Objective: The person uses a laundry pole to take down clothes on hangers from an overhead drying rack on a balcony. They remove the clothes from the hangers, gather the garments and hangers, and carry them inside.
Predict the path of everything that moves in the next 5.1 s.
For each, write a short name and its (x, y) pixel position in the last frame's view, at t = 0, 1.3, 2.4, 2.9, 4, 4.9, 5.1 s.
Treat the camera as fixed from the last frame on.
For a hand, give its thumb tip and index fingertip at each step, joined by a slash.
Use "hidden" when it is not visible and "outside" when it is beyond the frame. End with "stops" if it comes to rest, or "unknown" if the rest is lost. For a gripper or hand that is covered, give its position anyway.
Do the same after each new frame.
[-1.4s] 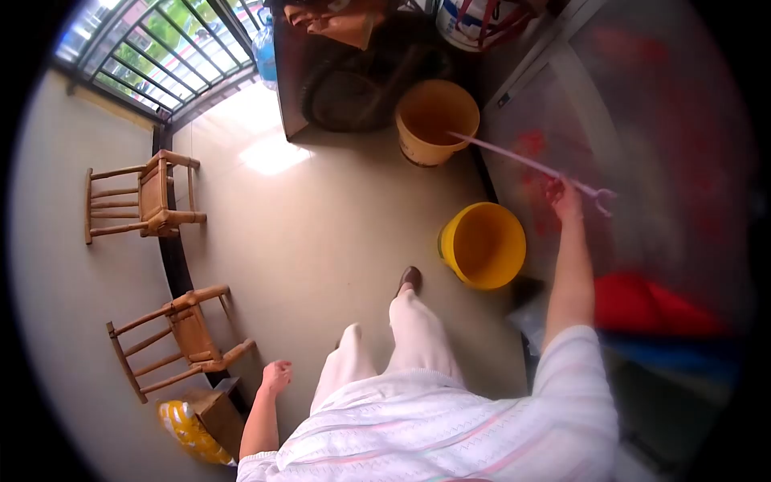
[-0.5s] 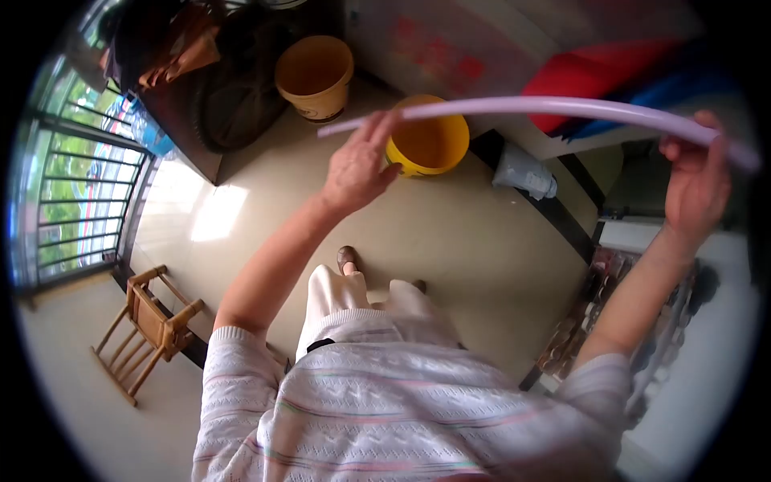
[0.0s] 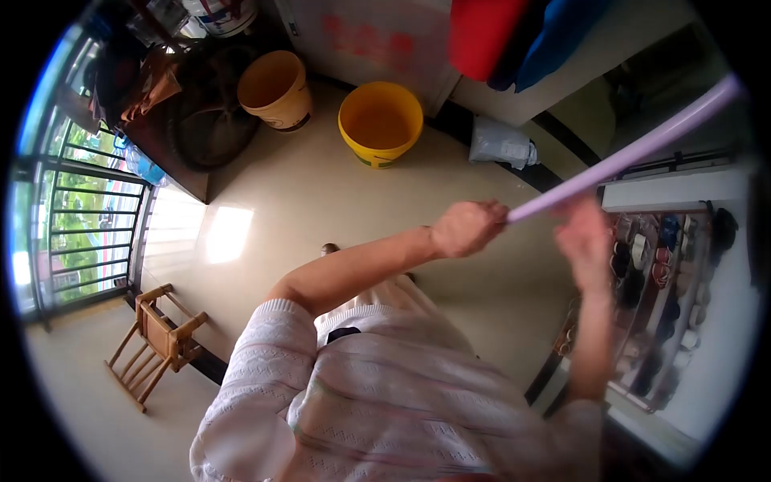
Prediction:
pink forked laundry pole: (626, 157) (502, 157) (393, 40) (381, 39) (374, 44) (571, 197) (699, 203)
yellow plastic bucket: (379, 122) (358, 108) (243, 54) (244, 45) (260, 81) (261, 74) (261, 74)
left hand: (501, 229)/(503, 217) (333, 137)/(339, 141) (209, 90)/(214, 88) (209, 74)/(212, 72) (237, 101)/(238, 106) (436, 244)/(436, 235) (510, 276)/(512, 286)
right hand: (562, 231)/(574, 188) (481, 154)/(481, 161) (377, 46)/(375, 47) (365, 47)/(363, 49) (361, 53)/(358, 56) (460, 191)/(461, 179) (512, 279)/(537, 259)

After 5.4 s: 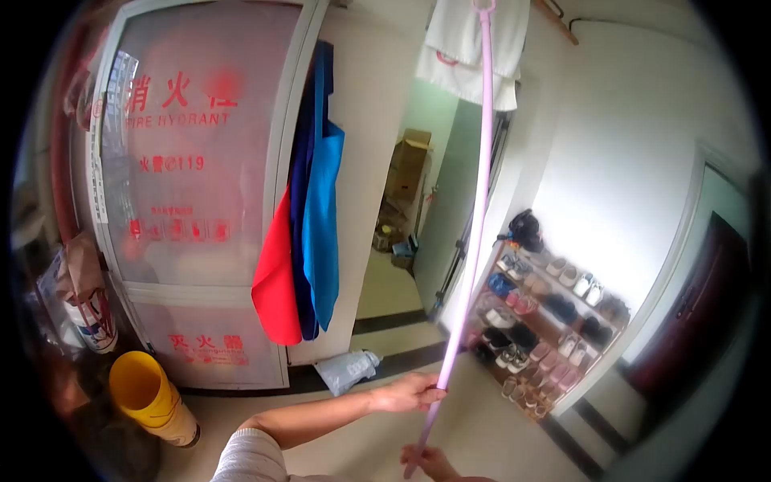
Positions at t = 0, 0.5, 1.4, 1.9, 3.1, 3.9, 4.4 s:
pink forked laundry pole: (479, 217) (555, 161) (573, 17) (605, 35) (463, 303) (637, 308) hidden
black underwear on pale green hanger: hidden outside outside (616, 16) (544, 378) hidden hidden
left hand: (445, 395)/(446, 394) (483, 359)/(495, 329) (343, 397)/(343, 392) (352, 432)/(350, 428) (606, 361)/(609, 322) unknown
right hand: (409, 453)/(408, 451) (475, 389)/(475, 397) (570, 70)/(557, 82) (574, 86)/(567, 96) (515, 425)/(518, 429) (606, 382)/(599, 376) outside

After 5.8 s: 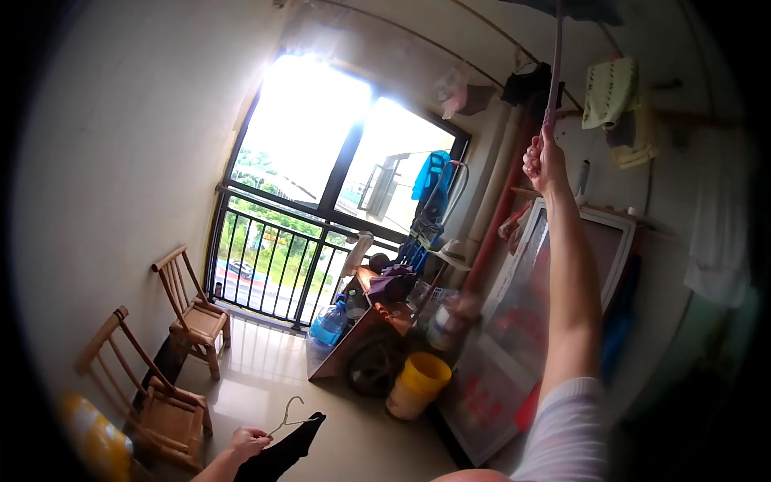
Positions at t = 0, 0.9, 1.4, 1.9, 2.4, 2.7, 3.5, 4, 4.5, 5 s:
pink forked laundry pole: (558, 54) (578, 340) (501, 481) outside outside outside (382, 481) (328, 413) (313, 401) (300, 408)
black underwear on pale green hanger: (283, 452) (266, 447) (257, 437) (289, 442) (281, 460) outside (277, 465) (273, 458) (182, 420) (162, 436)
light blue underwear on green hanger: (572, 10) (551, 339) outside (332, 470) outside outside outside (265, 472) (198, 414) (181, 442)
left hand: (271, 440)/(272, 440) (257, 424)/(253, 431) (249, 428)/(253, 431) (279, 445)/(282, 448) (308, 477)/(304, 472) outside (300, 479)/(306, 477) (248, 459)/(250, 457) (188, 420)/(189, 421) (139, 429)/(138, 431)
right hand: (549, 123)/(536, 142) (606, 262)/(604, 265) outside outside outside outside outside (311, 417)/(306, 413) (308, 390)/(306, 390) (295, 399)/(294, 400)

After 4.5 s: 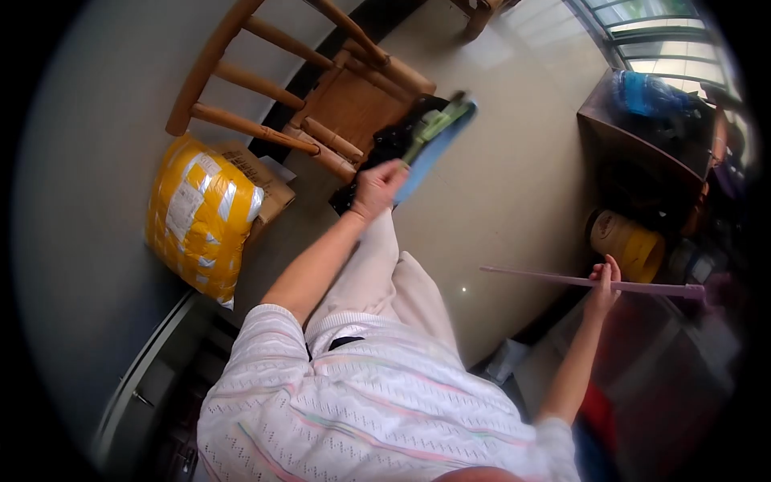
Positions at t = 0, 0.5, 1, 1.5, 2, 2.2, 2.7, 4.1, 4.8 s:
pink forked laundry pole: (596, 283) (578, 261) (598, 284) (639, 348) (608, 361) (596, 365) (632, 347) (703, 409) hidden
black underwear on pale green hanger: (392, 145) (343, 114) (369, 111) (369, 111) hidden hidden hidden hidden hidden
light blue underwear on green hanger: (431, 154) (370, 131) (408, 131) stops
left hand: (405, 172)/(406, 168) (307, 111)/(304, 113) (476, 111)/(482, 106) (654, 478)/(650, 477) (664, 461)/(663, 461) unknown
right hand: (608, 264)/(607, 256) (585, 242)/(583, 237) (587, 267)/(584, 262) (593, 335)/(592, 331) (585, 349)/(585, 346) (595, 357)/(595, 353) (635, 333)/(634, 329) (616, 345)/(613, 344) unknown

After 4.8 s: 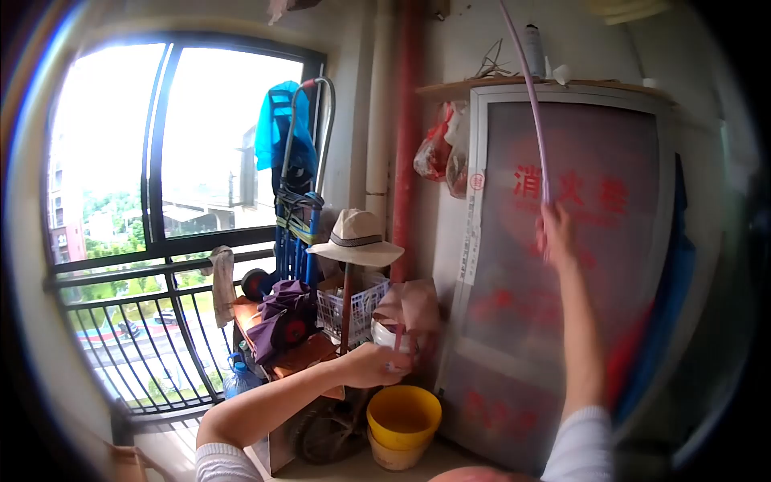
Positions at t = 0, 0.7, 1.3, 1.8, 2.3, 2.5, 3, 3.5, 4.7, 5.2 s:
pink forked laundry pole: (536, 114) (473, 12) (448, 24) (443, 56) (442, 32) (443, 24) (429, 18) (437, 34) (486, 36) (476, 2)
left hand: (399, 379)/(410, 361) (356, 424)/(354, 417) (295, 479)/(290, 472) (321, 474)/(314, 469) outside outside outside outside (410, 420)/(405, 414) (388, 454)/(386, 448)
right hand: (546, 203)/(543, 215) (474, 56)/(475, 62) (430, 87)/(422, 90) (432, 117)/(419, 119) (425, 67)/(420, 77) (427, 52)/(417, 61) (415, 49)/(401, 53) (426, 61)/(409, 67) (483, 83)/(465, 83) (472, 26)/(456, 30)

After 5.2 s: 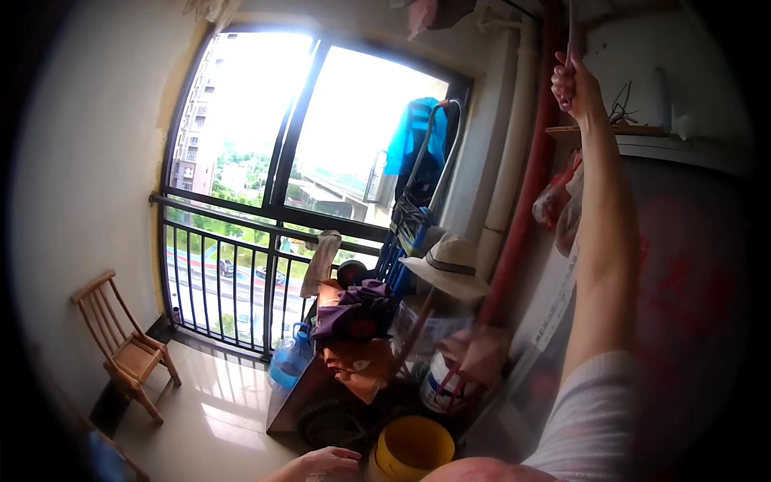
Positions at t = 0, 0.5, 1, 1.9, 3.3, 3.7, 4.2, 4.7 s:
pink forked laundry pole: (572, 24) (569, 145) (390, 357) outside (290, 481) (341, 472) outside outside
bunch of dark clothes and white bib on hangers: hidden hidden (268, 294) (138, 473) outside outside outside outside
left hand: (355, 463)/(360, 458) (301, 451)/(308, 445) (116, 293)/(137, 287) unknown
right hand: (572, 53)/(557, 57) (566, 120)/(547, 126) (378, 426)/(382, 431) outside outside (344, 473)/(348, 476) outside (281, 481)/(284, 475)

